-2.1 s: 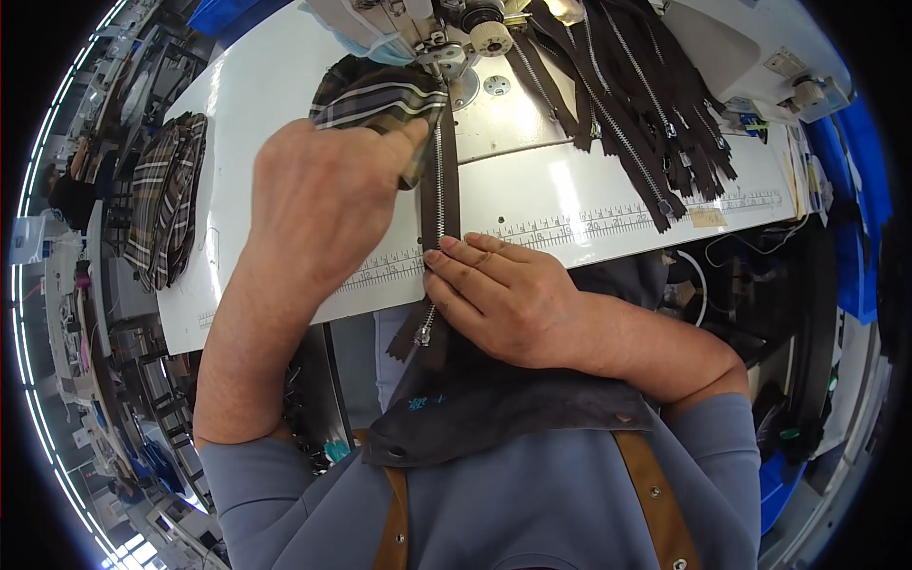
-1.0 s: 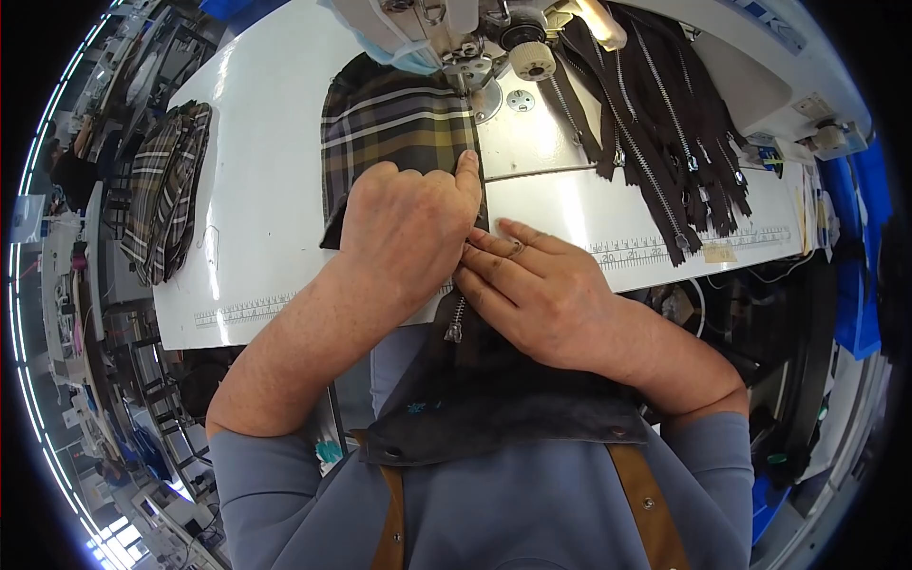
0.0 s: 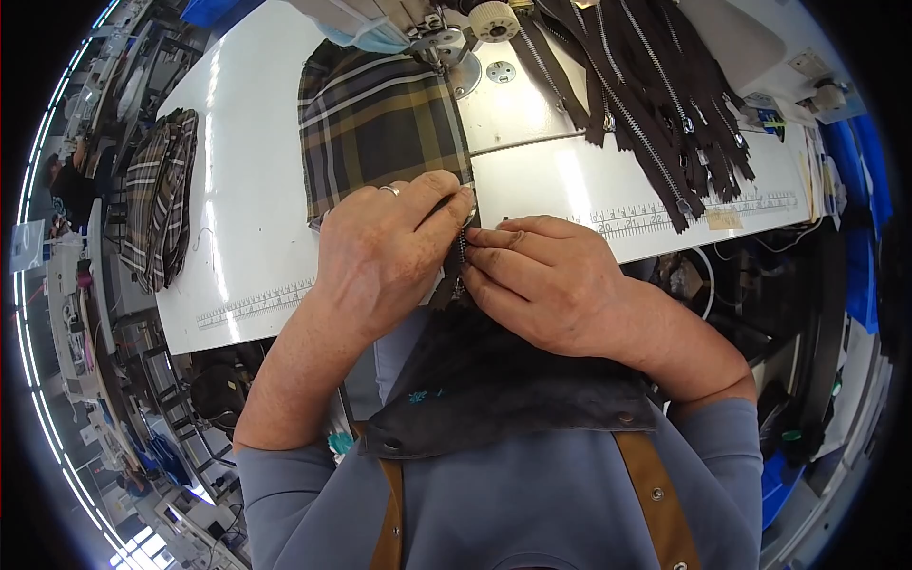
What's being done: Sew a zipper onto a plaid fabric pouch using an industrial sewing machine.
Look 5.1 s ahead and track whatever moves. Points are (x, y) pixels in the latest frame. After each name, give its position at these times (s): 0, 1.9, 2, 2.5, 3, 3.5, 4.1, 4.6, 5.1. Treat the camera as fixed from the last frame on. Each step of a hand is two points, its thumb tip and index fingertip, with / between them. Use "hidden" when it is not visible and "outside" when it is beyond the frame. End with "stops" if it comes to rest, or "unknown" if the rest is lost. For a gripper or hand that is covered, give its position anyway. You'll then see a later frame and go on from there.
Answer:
plaid and dark brown fabric pouch panel: (382, 131) (348, 62) (343, 59) (328, 66) (317, 78) (309, 77) (313, 109) (332, 114) (339, 85)
dark brown metal-toothed zipper: (465, 221) (443, 129) (443, 127) (440, 136) (437, 119) (427, 116) hidden hidden hidden
left hand: (441, 222)/(464, 197) (375, 129)/(404, 98) (395, 124)/(411, 90) (406, 122)/(434, 96) (410, 108)/(430, 85) (397, 116)/(424, 94) (416, 106)/(438, 81) (439, 237)/(443, 192) (430, 103)/(423, 81)
right hand: (491, 287)/(488, 276) (486, 164)/(495, 156) (486, 168)/(495, 159) (488, 167)/(498, 161) (472, 149)/(483, 141) (462, 169)/(480, 139) (441, 181)/(472, 130) (454, 183)/(477, 131) (448, 164)/(480, 131)

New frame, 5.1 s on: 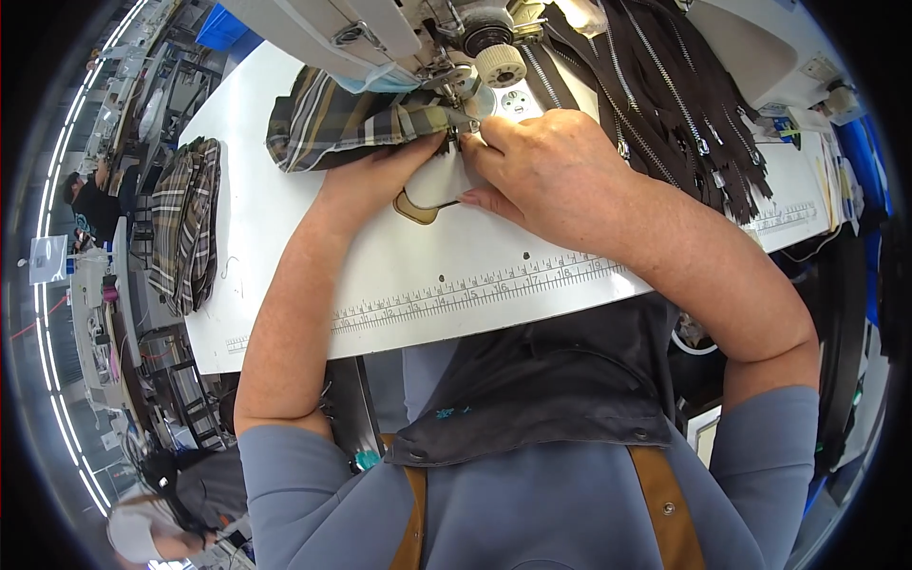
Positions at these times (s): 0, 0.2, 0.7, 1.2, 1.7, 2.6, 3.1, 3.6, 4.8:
plaid and dark brown fabric pouch panel: (356, 121) (356, 121) (357, 115) (351, 111) (322, 129) (345, 141) (335, 151) (334, 147) (344, 146)
left hand: (447, 135)/(440, 112) (444, 126)/(434, 106) (415, 145)/(400, 123) (398, 166)/(421, 140) (425, 142)/(428, 121) (443, 165)/(464, 136) (449, 154)/(462, 123) (449, 162)/(462, 129) (447, 164)/(466, 122)
right hand: (467, 198)/(498, 163) (472, 203)/(486, 153) (472, 199)/(493, 160) (474, 200)/(505, 180) (482, 197)/(500, 181) (484, 206)/(512, 190) (480, 202)/(517, 175) (492, 176)/(526, 162) (496, 158)/(533, 145)

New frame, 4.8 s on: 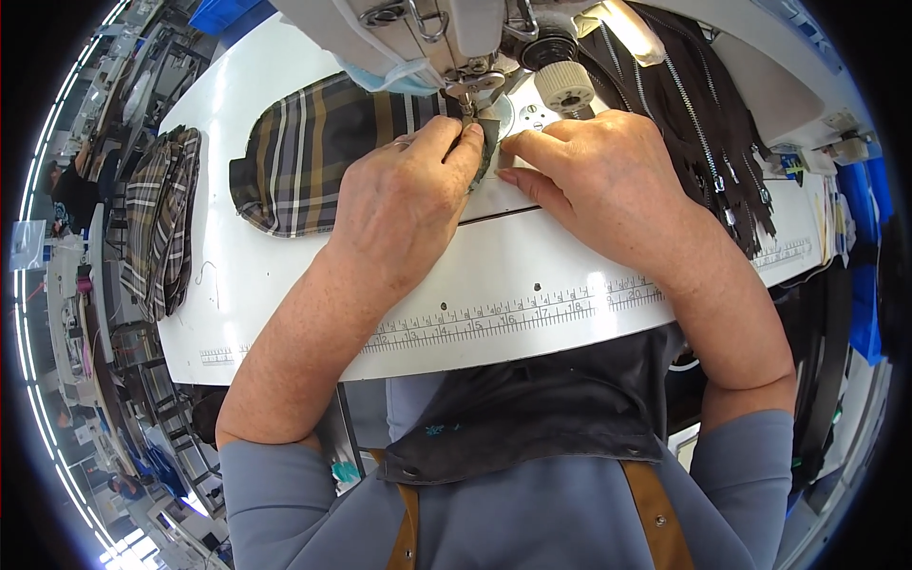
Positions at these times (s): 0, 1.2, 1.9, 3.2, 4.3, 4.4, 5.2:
plaid and dark brown fabric pouch panel: (339, 148) (342, 141) (340, 142) (242, 160) (401, 387) (399, 381) (434, 386)
dark brown metal-toothed zipper: hidden hidden hidden hidden (495, 386) (499, 384) (518, 300)
left hand: (451, 176)/(477, 132) (445, 186)/(475, 131) (448, 189)/(475, 131) (312, 173)/(321, 144) (360, 344)/(347, 293) (379, 338)/(350, 282) (388, 324)/(367, 287)
right hand: (509, 176)/(548, 166) (561, 22)/(529, 75) (555, 42)/(525, 111) (514, 119)/(525, 127) (450, 319)/(412, 314) (447, 313)/(413, 310) (441, 312)/(429, 277)

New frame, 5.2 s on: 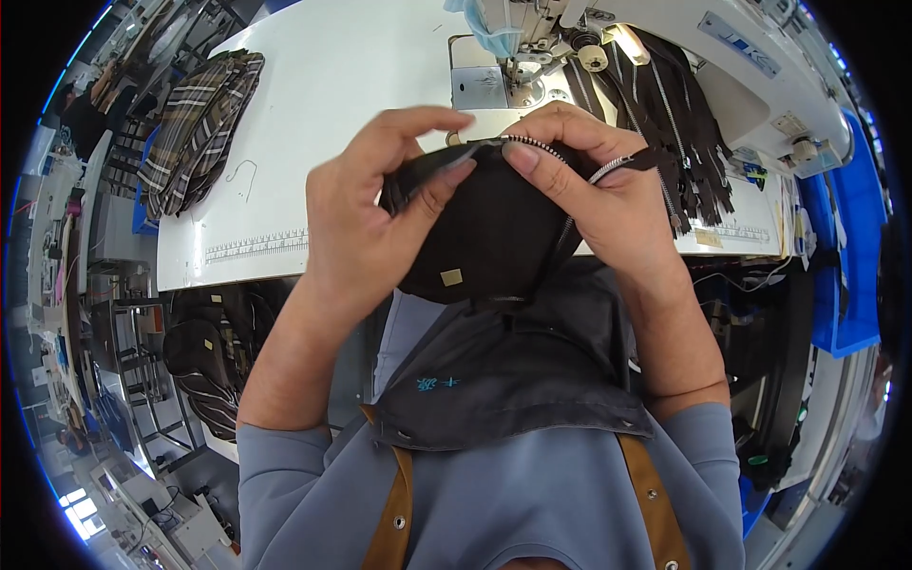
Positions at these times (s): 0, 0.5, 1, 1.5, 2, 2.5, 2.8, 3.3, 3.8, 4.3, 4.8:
plaid and dark brown fabric pouch panel: (484, 228) (474, 237) (469, 235) (402, 190) (473, 227) (516, 233) (496, 233) (492, 236) (475, 244) (473, 235) (469, 243)
dark brown metal-toothed zipper: (559, 160) (565, 173) (560, 178) (430, 109) (486, 154) (494, 176) (435, 229) (425, 247) (398, 244) stops
left hand: (466, 167)/(456, 141) (462, 165)/(463, 159) (462, 161)/(462, 153) (284, 113)/(288, 106) (444, 205)/(472, 130) (477, 172)/(502, 149) (473, 152)/(470, 153) (479, 178)/(481, 163) (448, 203)/(444, 202) (447, 167)/(449, 171) (437, 163)/(435, 164)
right hand: (509, 159)/(499, 144) (496, 172)/(489, 167) (489, 185)/(486, 173) (513, 233)/(510, 167) (508, 177)/(495, 116) (530, 168)/(524, 151) (518, 182)/(524, 156) (508, 174)/(510, 149) (487, 184)/(488, 168) (483, 177)/(486, 165) (481, 169)/(478, 160)

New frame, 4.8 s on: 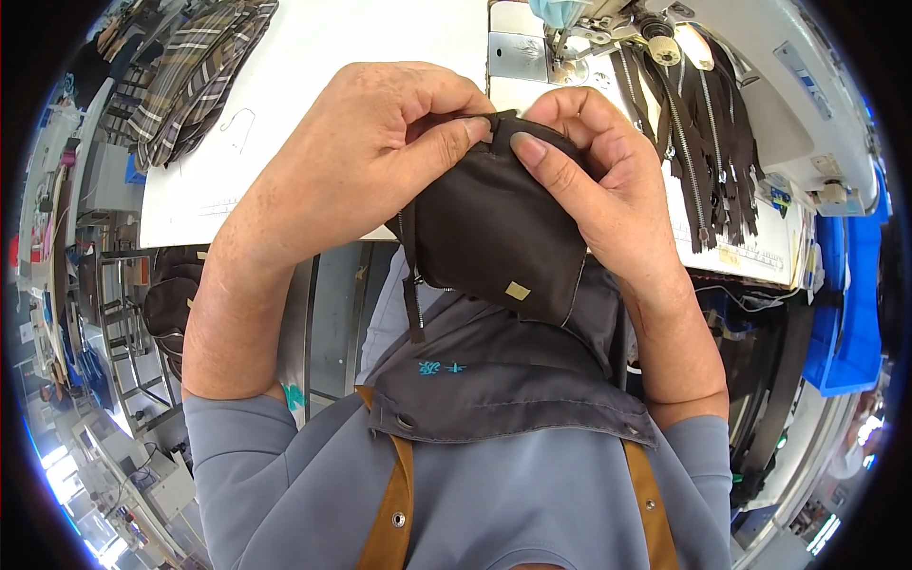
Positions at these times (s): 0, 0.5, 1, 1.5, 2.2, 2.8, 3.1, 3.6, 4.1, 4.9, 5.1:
plaid and dark brown fabric pouch panel: (496, 228) (487, 225) (518, 232) (540, 225) (529, 224) (526, 223) (526, 223) (524, 230) (518, 228) stops
dark brown metal-toothed zipper: (406, 221) (403, 207) (445, 211) (470, 202) (459, 195) (452, 222) (451, 222) (453, 207) (445, 208) stops
left hand: (471, 131)/(466, 132) (486, 130)/(476, 154) (512, 178)/(511, 165) (546, 179)/(545, 167) (531, 176)/(520, 166) (549, 130)/(530, 144) (549, 135)/(525, 147) (527, 168)/(522, 158) (516, 183)/(519, 162) (518, 153)/(512, 154) (518, 154)/(514, 157)
right hand: (523, 146)/(517, 135) (513, 141)/(504, 138) (551, 148)/(541, 152) (579, 148)/(568, 158) (568, 146)/(558, 158) (559, 151)/(553, 165) (558, 151)/(553, 163) (560, 152)/(549, 152) (549, 150)/(536, 153) (540, 147)/(539, 160) (532, 171)/(538, 189)

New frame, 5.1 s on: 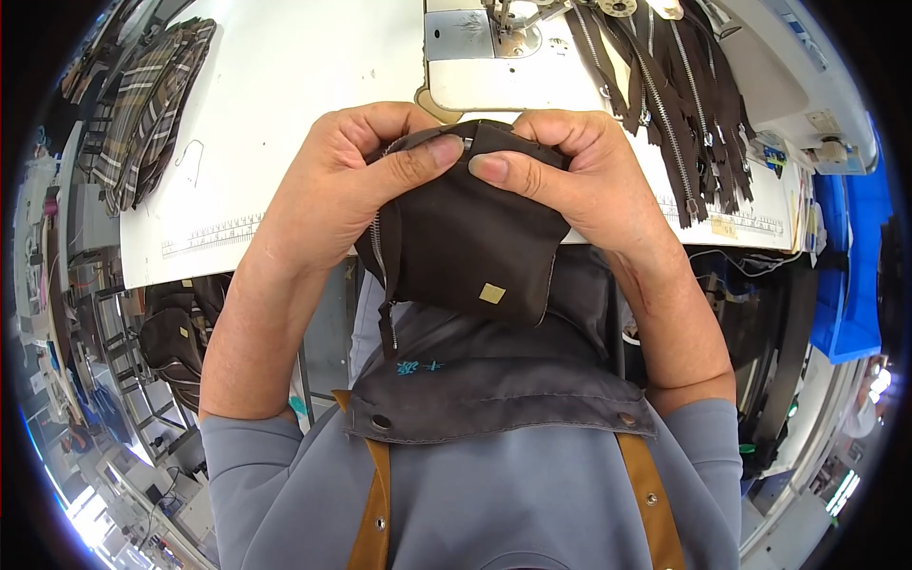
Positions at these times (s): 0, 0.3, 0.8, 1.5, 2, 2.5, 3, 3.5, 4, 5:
plaid and dark brown fabric pouch panel: (463, 231) (458, 241) (458, 240) (458, 236) (462, 237) (464, 248) (467, 259) (451, 225) (199, 123) (385, 208)
dark brown metal-toothed zipper: (380, 221) (372, 221) (369, 218) (372, 215) (377, 230) (378, 247) (381, 268) (360, 193) (214, 7) (434, 141)
left hand: (455, 147)/(455, 150) (436, 155)/(437, 161) (438, 163)/(440, 163) (434, 134)/(446, 147) (446, 141)/(452, 139) (459, 162)/(457, 151) (459, 184)/(454, 165) (390, 254)/(385, 176) (165, 51)/(173, 27) (436, 251)/(461, 229)
right hand: (475, 163)/(491, 179) (474, 169)/(505, 190) (467, 175)/(497, 195) (474, 157)/(467, 154) (475, 159)/(476, 164) (475, 161)/(479, 162) (480, 175)/(484, 179) (465, 114)/(461, 127) (301, 78)/(312, 89) (480, 258)/(469, 266)

